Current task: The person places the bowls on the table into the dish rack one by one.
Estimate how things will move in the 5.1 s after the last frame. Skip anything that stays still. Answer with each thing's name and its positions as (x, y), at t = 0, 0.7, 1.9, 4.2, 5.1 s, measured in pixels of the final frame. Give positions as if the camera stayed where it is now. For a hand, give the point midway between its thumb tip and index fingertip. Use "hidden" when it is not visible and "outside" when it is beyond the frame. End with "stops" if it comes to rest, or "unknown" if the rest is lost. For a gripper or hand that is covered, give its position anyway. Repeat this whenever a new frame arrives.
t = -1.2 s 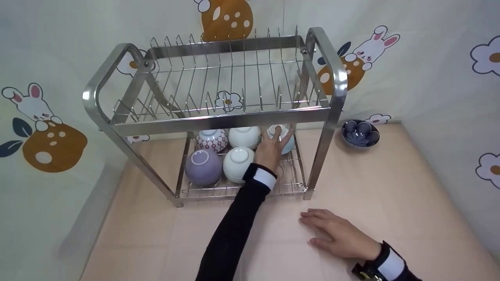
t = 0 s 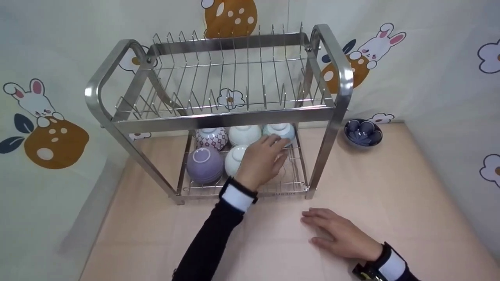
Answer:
dark blue patterned bowl: (363, 133) (363, 133) (363, 133) hidden (293, 223)
left hand: (286, 151) (264, 238) (265, 239) (265, 239) (264, 211)
right hand: (304, 231) (303, 231) (395, 132) unknown

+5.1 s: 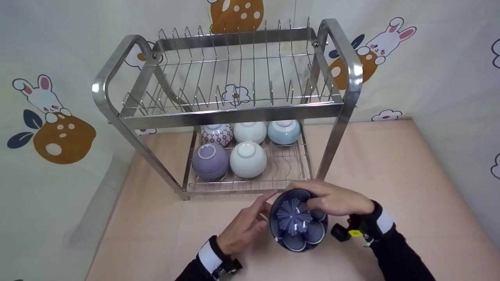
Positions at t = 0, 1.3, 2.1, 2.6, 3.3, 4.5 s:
dark blue patterned bowl: (298, 220) (264, 200) (260, 169) (280, 160) (291, 161) (288, 159)
left hand: (269, 207) (252, 194) (255, 176) (275, 167) (294, 171) (294, 166)
right hand: (292, 204) (280, 187) (311, 227) stops

